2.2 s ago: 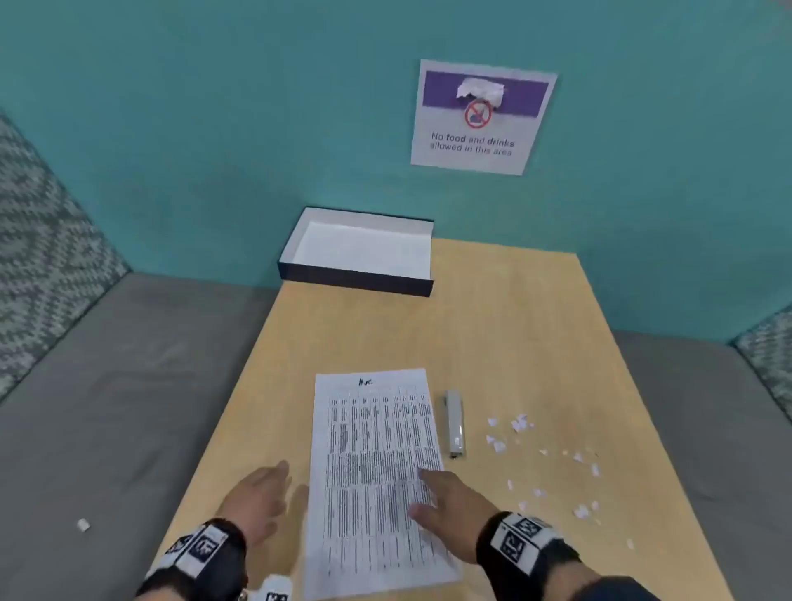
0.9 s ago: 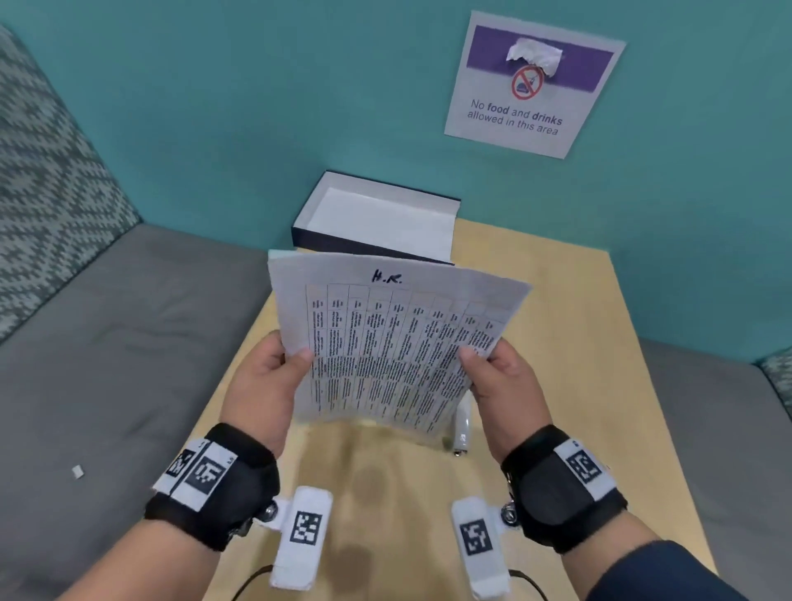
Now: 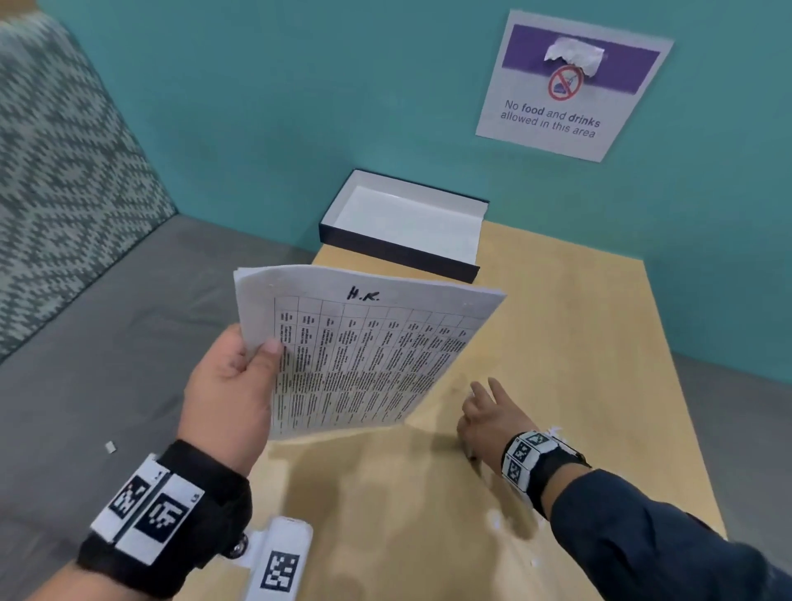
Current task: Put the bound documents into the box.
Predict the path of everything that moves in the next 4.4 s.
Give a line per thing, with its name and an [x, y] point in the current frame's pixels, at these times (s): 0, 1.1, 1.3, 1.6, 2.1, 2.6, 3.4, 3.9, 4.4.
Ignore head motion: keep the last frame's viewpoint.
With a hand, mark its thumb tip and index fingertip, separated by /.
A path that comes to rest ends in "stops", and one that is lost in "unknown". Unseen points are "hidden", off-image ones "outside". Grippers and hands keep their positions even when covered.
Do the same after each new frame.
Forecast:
printed paper document: [359, 353] [461, 371] [460, 378] [457, 377] [463, 399] [422, 389] [336, 337] [374, 246] hidden
light gray stapler: hidden [609, 203] [587, 215] [592, 216] [606, 207] [638, 268] hidden hidden [461, 424]
left hand: [273, 340]/[291, 326] [412, 339]/[392, 363] [417, 341]/[401, 370] [420, 347]/[402, 375] [429, 357]/[422, 387] [361, 339]/[352, 361] [265, 316]/[283, 298] [306, 241]/[315, 227] unknown
right hand: [480, 443]/[472, 420] [628, 145]/[615, 170] [587, 163]/[575, 191] [597, 143]/[568, 197] [593, 122]/[575, 186] [648, 237]/[672, 243] [453, 416]/[444, 417] [436, 373]/[428, 351] unknown

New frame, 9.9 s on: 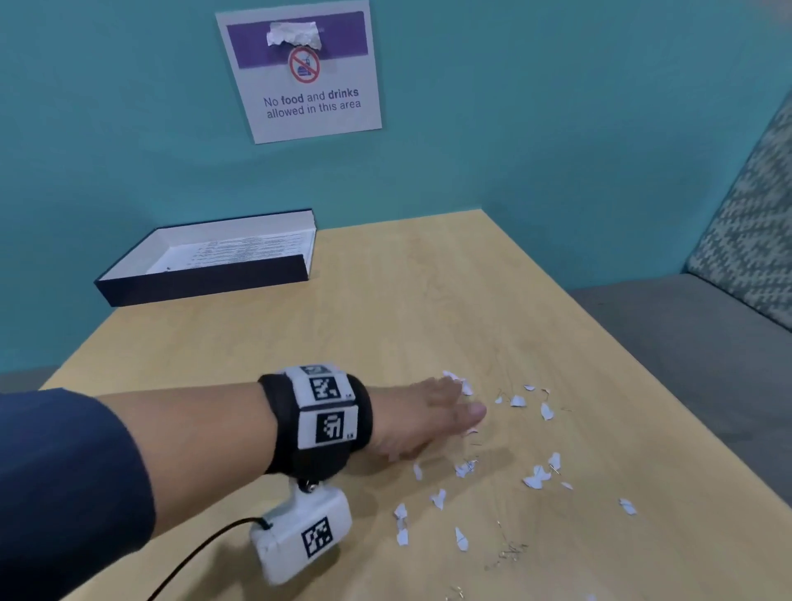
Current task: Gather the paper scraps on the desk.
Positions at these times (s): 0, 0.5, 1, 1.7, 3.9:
white paper scraps: [491, 457] [515, 474] [543, 495] [496, 484] outside

